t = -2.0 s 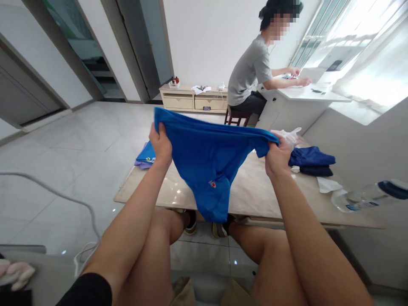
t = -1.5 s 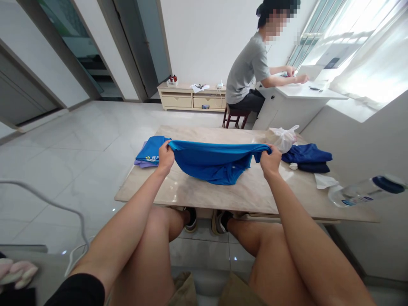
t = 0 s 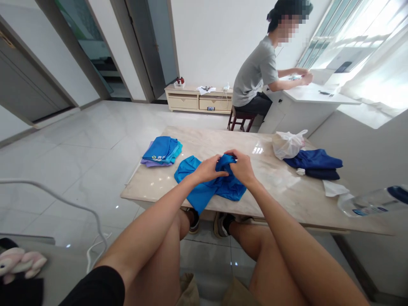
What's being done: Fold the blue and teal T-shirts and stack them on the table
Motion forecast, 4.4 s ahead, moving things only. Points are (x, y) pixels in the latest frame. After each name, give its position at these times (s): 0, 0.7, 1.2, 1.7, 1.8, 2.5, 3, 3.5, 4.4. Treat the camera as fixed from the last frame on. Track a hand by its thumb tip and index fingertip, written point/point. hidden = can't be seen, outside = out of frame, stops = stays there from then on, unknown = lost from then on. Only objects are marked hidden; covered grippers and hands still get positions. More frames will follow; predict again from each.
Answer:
bright blue T-shirt with white logos: (210, 184) (213, 181) (216, 182) (215, 184) (217, 186) (219, 191) (228, 168) (216, 179) (203, 212)
left hand: (226, 171)/(224, 160) (225, 156)/(226, 159) (197, 155)/(194, 148) (219, 177)/(217, 175) (215, 179)/(209, 179) (206, 174)/(203, 174) (200, 162)/(204, 161) (164, 159)/(170, 155) (98, 199)/(105, 200)
right hand: (233, 163)/(226, 154) (222, 179)/(223, 175) (240, 166)/(232, 158) (240, 167)/(228, 155) (244, 165)/(234, 159) (246, 160)/(244, 165) (269, 157)/(264, 154) (270, 173)/(273, 175) (297, 196)/(286, 188)

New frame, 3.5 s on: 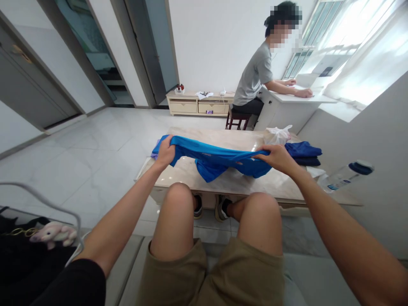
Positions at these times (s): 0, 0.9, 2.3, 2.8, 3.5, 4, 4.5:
bright blue T-shirt with white logos: (214, 159) (205, 177) (223, 176) (217, 176) (216, 183) (213, 155) (216, 158)
left hand: (175, 145)/(179, 143) (133, 168)/(137, 171) (186, 163)/(181, 162) (180, 148)/(176, 155) (194, 180)/(189, 173) (186, 135)/(180, 143) (186, 152)/(180, 159)
right hand: (254, 152)/(257, 154) (270, 163)/(263, 159) (259, 150)/(264, 158) (247, 171)/(255, 170) (252, 157)/(247, 152) (248, 135)/(245, 135) (257, 141)/(256, 142)

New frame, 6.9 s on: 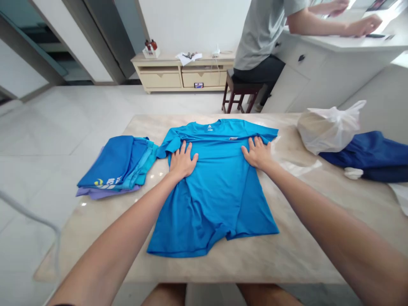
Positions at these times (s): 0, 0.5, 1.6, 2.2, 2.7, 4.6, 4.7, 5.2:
bright blue T-shirt with white logos: (214, 180) (214, 158) (235, 216) (224, 194) (231, 194) hidden (223, 206) (217, 217)
left hand: (196, 154)/(190, 143) (190, 180)/(191, 170) (153, 293)/(154, 287) (187, 174)/(182, 161) (198, 198)/(194, 178) (154, 206)/(156, 193) stops
right hand: (243, 146)/(250, 138) (240, 182)/(239, 172) (346, 282)/(325, 273) (263, 182)/(266, 168) (271, 206)/(273, 187) unknown

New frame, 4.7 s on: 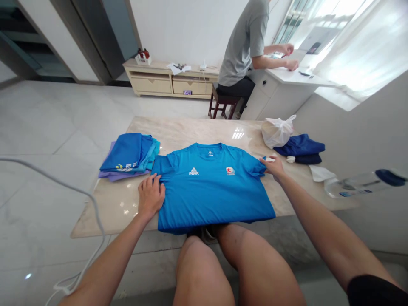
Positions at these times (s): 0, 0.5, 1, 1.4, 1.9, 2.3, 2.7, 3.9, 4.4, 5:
bright blue T-shirt with white logos: (212, 187) (209, 187) (208, 189) (213, 188) (213, 188) (213, 188) (213, 188) (213, 188) (213, 187) (229, 190)
left hand: (163, 184)/(162, 177) (164, 184)/(163, 177) (164, 185)/(164, 176) (163, 184)/(163, 174) (163, 184)/(164, 175) (163, 185)/(164, 175) (164, 185)/(164, 175) (162, 184)/(161, 176) (170, 170)/(167, 170) (208, 175)/(210, 166)
right hand: (262, 161)/(270, 157) (236, 151)/(237, 144) (231, 166)/(231, 159) (234, 168)/(235, 159) (236, 168)/(236, 159) (236, 168)/(237, 159) (236, 168)/(237, 159) (270, 181)/(275, 175) stops

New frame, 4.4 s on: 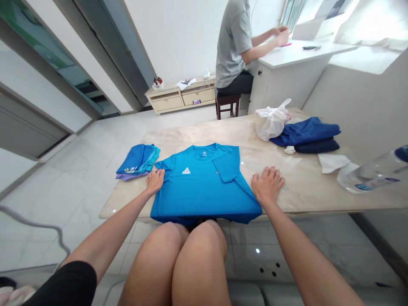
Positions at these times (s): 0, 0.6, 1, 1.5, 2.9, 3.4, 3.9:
bright blue T-shirt with white logos: (203, 184) (207, 184) (209, 183) (210, 183) (209, 187) (207, 189) (196, 148)
left hand: (163, 170)/(163, 170) (183, 171)/(189, 163) (188, 174)/(188, 165) (192, 177)/(194, 167) (181, 167)/(179, 157) (180, 171)/(178, 168) (162, 118)/(159, 117)
right hand: (258, 173)/(267, 165) (257, 173)/(266, 166) (257, 173)/(266, 167) (258, 173)/(268, 167) (226, 160)/(229, 152) (227, 166)/(228, 161) (223, 108)/(222, 108)

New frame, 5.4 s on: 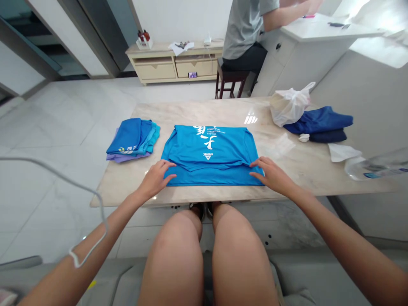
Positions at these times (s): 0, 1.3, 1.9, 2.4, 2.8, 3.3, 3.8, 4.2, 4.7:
left hand: (175, 176)/(176, 170) (183, 232)/(182, 234) (168, 237)/(176, 233) (171, 235)/(178, 232) (168, 234)/(174, 230) (170, 229)/(173, 229) (204, 211)/(202, 211) (216, 176)/(211, 174) (219, 174)/(217, 174)
right hand: (251, 175)/(249, 172) (219, 234)/(227, 226) (188, 236)/(190, 241) (211, 233)/(208, 239) (218, 230)/(214, 234) (216, 234)/(212, 243) (216, 234)/(206, 238) (239, 185)/(240, 196) (248, 167)/(258, 168)

